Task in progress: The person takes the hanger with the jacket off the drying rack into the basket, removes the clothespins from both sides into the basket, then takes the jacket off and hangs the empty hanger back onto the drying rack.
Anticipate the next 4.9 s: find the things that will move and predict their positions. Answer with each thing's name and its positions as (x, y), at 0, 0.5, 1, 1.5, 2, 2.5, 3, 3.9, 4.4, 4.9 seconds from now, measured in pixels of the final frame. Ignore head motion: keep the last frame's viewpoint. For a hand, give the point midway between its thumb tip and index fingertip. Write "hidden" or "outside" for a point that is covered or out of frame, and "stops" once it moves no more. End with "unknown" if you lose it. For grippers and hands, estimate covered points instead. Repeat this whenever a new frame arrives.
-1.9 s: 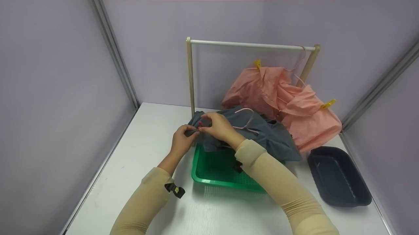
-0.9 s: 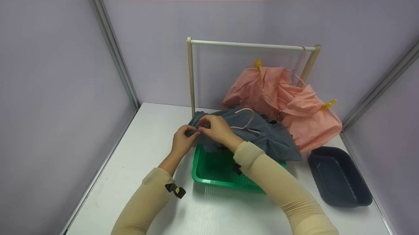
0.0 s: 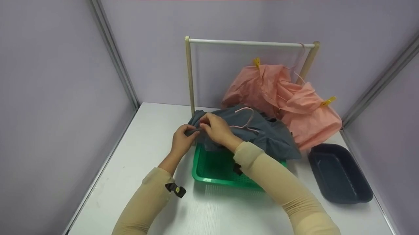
red clothespin: (201, 124) (202, 123) (204, 120) (211, 118) (236, 111) (262, 112) (293, 116) (343, 131) (344, 145) (344, 152)
right hand: (200, 123) (200, 122) (202, 119) (209, 118) (233, 113) (261, 113) (293, 115) (341, 129) (350, 138) (351, 145)

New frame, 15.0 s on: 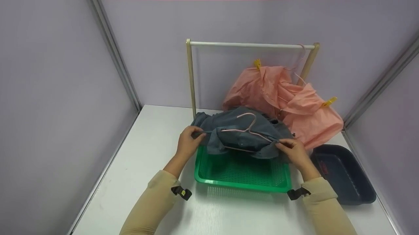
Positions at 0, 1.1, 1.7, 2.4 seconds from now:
left hand: (203, 133) (208, 131) (211, 130) (214, 130)
right hand: (276, 144) (281, 145) (284, 147) (290, 148)

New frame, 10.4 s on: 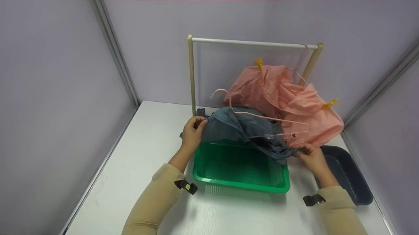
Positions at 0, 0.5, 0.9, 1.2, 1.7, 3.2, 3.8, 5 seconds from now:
pink wire hanger: (232, 116) (233, 117) (234, 117) (235, 118) (236, 120) (245, 122) (257, 122) (275, 123)
left hand: (205, 120) (206, 121) (206, 121) (207, 122) (208, 123) (210, 123) (207, 126) (203, 131)
right hand: (294, 150) (296, 152) (307, 141) (310, 131) (299, 127) (301, 133) (314, 136) (332, 141)

